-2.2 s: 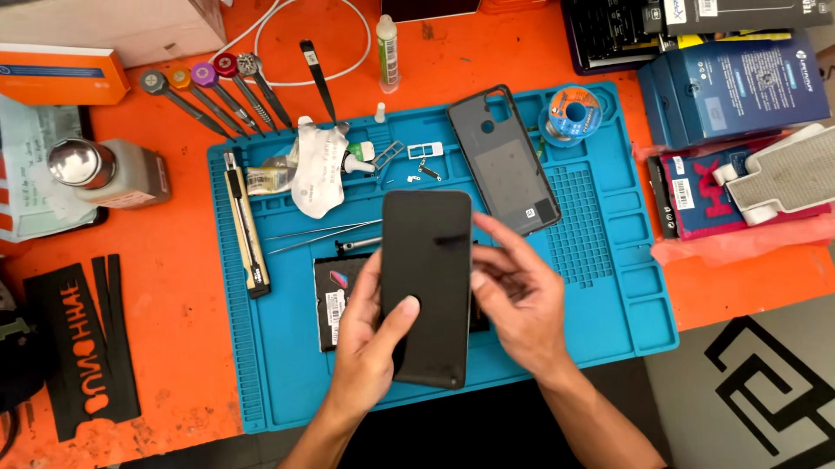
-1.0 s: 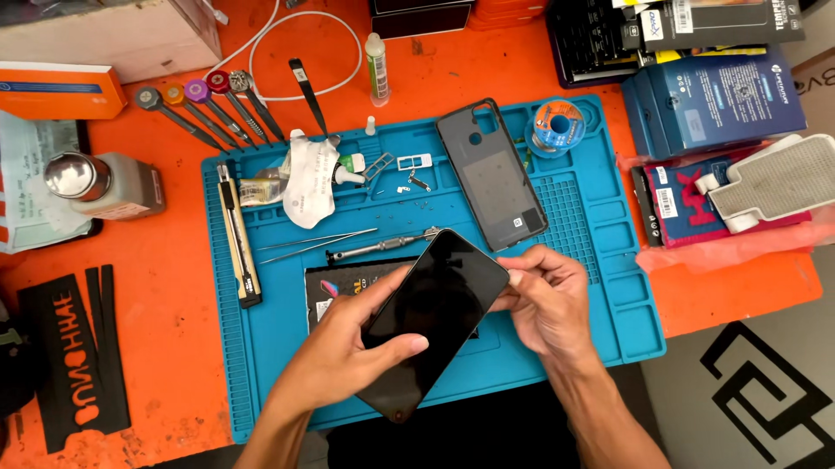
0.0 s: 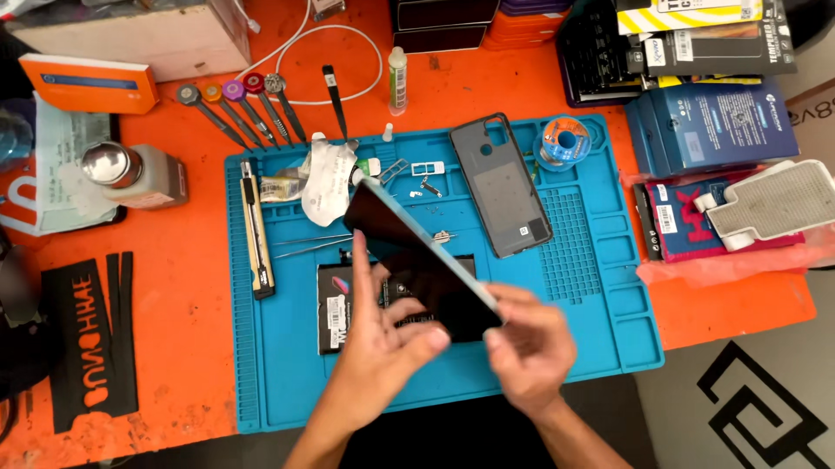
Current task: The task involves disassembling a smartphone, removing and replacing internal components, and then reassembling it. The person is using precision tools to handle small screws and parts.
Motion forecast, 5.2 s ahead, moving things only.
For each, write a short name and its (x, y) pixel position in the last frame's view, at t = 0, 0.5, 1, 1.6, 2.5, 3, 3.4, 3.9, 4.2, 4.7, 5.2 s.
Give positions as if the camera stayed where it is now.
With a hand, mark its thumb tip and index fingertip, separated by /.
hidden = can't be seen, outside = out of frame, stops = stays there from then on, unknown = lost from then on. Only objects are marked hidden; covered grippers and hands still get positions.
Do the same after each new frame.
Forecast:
smartphone body: (424, 261) (403, 279) (397, 283) (395, 284) (401, 279) (405, 277) (422, 287) (435, 284) (437, 287) (432, 286) (435, 296)
white phone midframe: (428, 253) (406, 279) (400, 283) (397, 284) (405, 278) (409, 273) hidden hidden hidden hidden hidden
left hand: (443, 334)/(350, 239) (445, 354)/(370, 233) (440, 358)/(389, 241) (445, 360)/(377, 235) (452, 351)/(361, 237) (454, 339)/(374, 239) (471, 361)/(393, 241) (461, 368)/(419, 232) (458, 370)/(429, 236) (440, 361)/(431, 236) (419, 372)/(448, 258)
right hand: (490, 336)/(503, 310) (458, 388)/(451, 363) (447, 403)/(444, 367) (446, 359)/(451, 339) (445, 348)/(462, 338) (437, 332)/(468, 334) (453, 302)/(482, 285) (483, 258)/(467, 213) (492, 236)/(480, 217) (489, 238)/(484, 229) (498, 259)/(466, 208)

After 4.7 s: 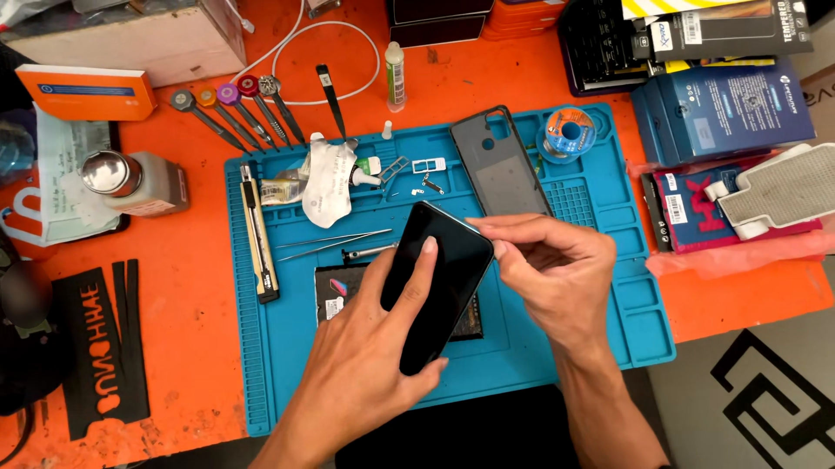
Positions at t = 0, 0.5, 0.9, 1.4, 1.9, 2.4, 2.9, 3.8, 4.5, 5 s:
smartphone body: (433, 289) (437, 299) (440, 299) (430, 298) (433, 312) (422, 312) (413, 314) (406, 307) (408, 299) (395, 304)
white phone midframe: hidden hidden hidden (446, 300) (446, 312) (445, 312) (448, 312) (456, 297) (453, 287) (424, 300)
left hand: (444, 364)/(430, 239) (423, 376)/(448, 260) (408, 363)/(455, 270) (431, 378)/(422, 230) (450, 383)/(419, 244) (435, 377)/(409, 250) (418, 378)/(412, 259) (406, 366)/(426, 274) (416, 356)/(404, 245) (389, 359)/(414, 260)
right hand: (489, 240)/(484, 231) (499, 262)/(466, 209) (481, 234)/(466, 220) (536, 225)/(459, 184) (438, 305)/(440, 194) (453, 296)/(438, 196) (461, 291)/(441, 197) (467, 264)/(452, 239) (463, 256)/(447, 231) (488, 240)/(476, 219)

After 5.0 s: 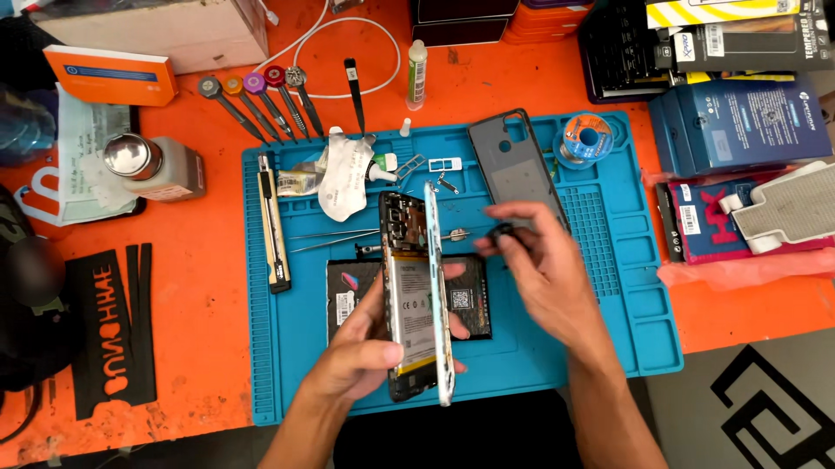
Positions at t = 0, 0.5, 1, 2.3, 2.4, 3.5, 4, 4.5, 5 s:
smartphone body: (410, 297) (402, 302) (433, 329) (410, 317) (415, 320) (438, 349) stops
white phone midframe: (438, 294) (431, 305) (440, 329) (520, 262) (514, 270) (496, 266) stops
left hand: (404, 350)/(430, 255) (382, 354)/(435, 279) (401, 346)/(495, 309) (381, 329)/(429, 282) (388, 327)/(434, 290) (438, 311)/(451, 314) (445, 315)/(459, 295) (446, 311)/(464, 290) (443, 316)/(456, 298)
right hand: (503, 238)/(492, 218) (469, 273)/(470, 217) (455, 315)/(465, 253) (540, 240)/(549, 203) (527, 251)/(535, 206) (460, 303)/(449, 265) (460, 297)/(453, 270) (455, 296)/(454, 268) (453, 290)/(448, 258)

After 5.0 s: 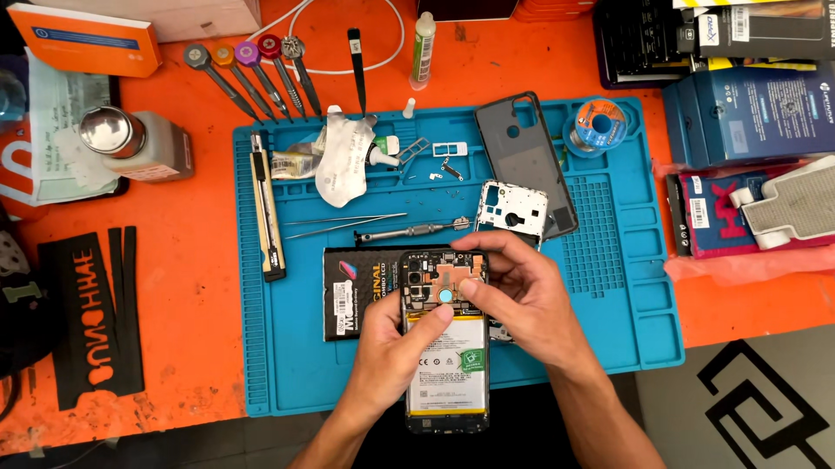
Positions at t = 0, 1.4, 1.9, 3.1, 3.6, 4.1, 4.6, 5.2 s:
smartphone body: (446, 340) (430, 310) (453, 298) (456, 299) (481, 329) (476, 357) (480, 345) (484, 322)
white phone midframe: (505, 258) (545, 258) (470, 279) (457, 297) (481, 330) (476, 358) (480, 346) (485, 323)
left hand: (447, 308)/(460, 290) (418, 307)/(418, 276) (429, 300)/(439, 262) (433, 305)/(438, 265) (458, 333)/(475, 292) (427, 304)/(447, 312) (448, 314)/(462, 334) (460, 349)/(467, 372)
right hand: (459, 282)/(454, 249) (558, 246)/(553, 217) (519, 265)/(486, 224) (495, 278)/(490, 232) (504, 249)/(511, 279) (487, 267)/(501, 299) (500, 252)/(505, 284) (520, 231)/(512, 261)

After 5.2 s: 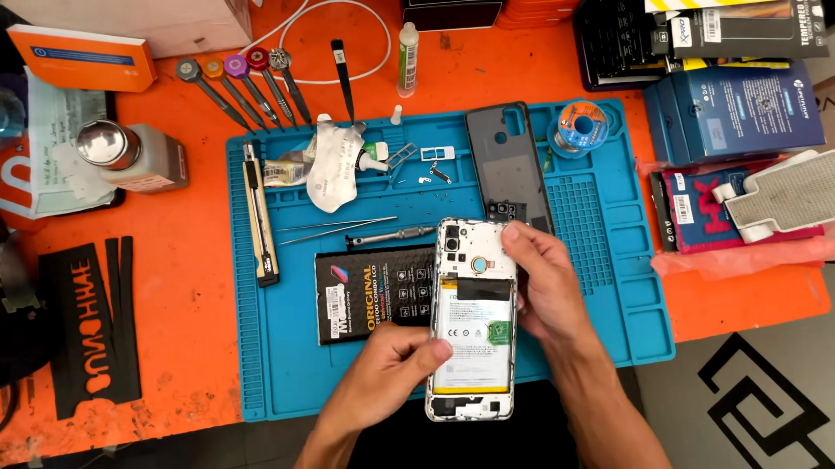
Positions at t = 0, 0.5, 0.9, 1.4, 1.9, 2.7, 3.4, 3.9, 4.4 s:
smartphone body: (472, 320) (481, 280) (468, 251) (464, 279) (438, 271) (429, 275) (449, 249) (456, 298) (395, 289)
white phone midframe: (472, 320) (481, 280) (468, 251) (464, 279) (438, 271) (429, 275) (449, 249) (456, 298) (395, 289)
left hand: (449, 347)/(457, 371) (452, 361)/(453, 367) (436, 331)/(439, 361) (384, 297)/(404, 285) (426, 302)/(424, 330) (468, 342)/(469, 327) (469, 345)/(470, 317) (417, 371)/(423, 357) (314, 299)/(323, 297)
right hand: (505, 230)/(498, 259) (544, 209)/(521, 228) (538, 216)/(520, 223) (530, 263)/(509, 255) (500, 274)/(479, 270) (500, 289)/(490, 304) (496, 293)/(469, 272) (537, 252)/(514, 263) (473, 320)/(489, 326)

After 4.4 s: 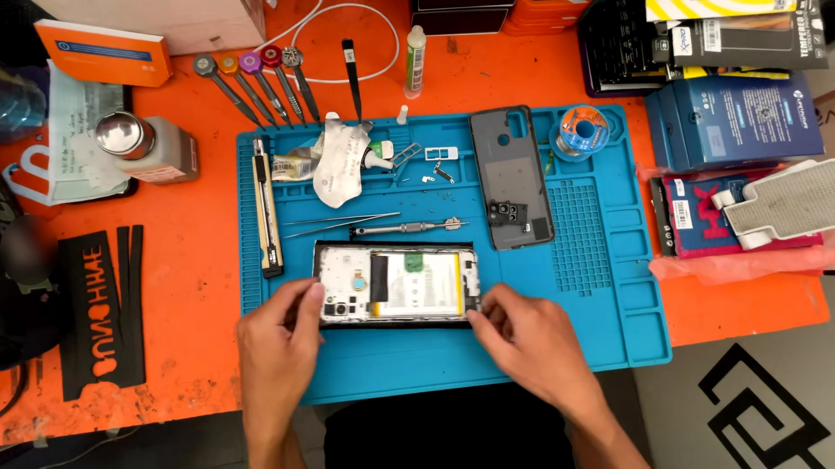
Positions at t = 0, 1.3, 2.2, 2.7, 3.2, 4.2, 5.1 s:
smartphone body: (397, 284) (414, 283) stops
white phone midframe: (397, 284) (414, 283) stops
small black camera lens cover: (508, 214) (508, 211) (437, 243) (418, 262) (431, 280) (361, 313) (360, 309)
left hand: (318, 290)/(326, 290) (372, 238)/(377, 231) (422, 263)/(428, 229) (418, 272)/(427, 241) (411, 289)/(427, 245) (358, 328)/(351, 284) (348, 318)/(350, 308)
right hand: (472, 317)/(487, 323) (519, 235)/(513, 201) (445, 265)/(442, 217) (440, 277)/(437, 227) (437, 270)/(444, 223) (399, 331)/(380, 316) (390, 328)/(381, 317)

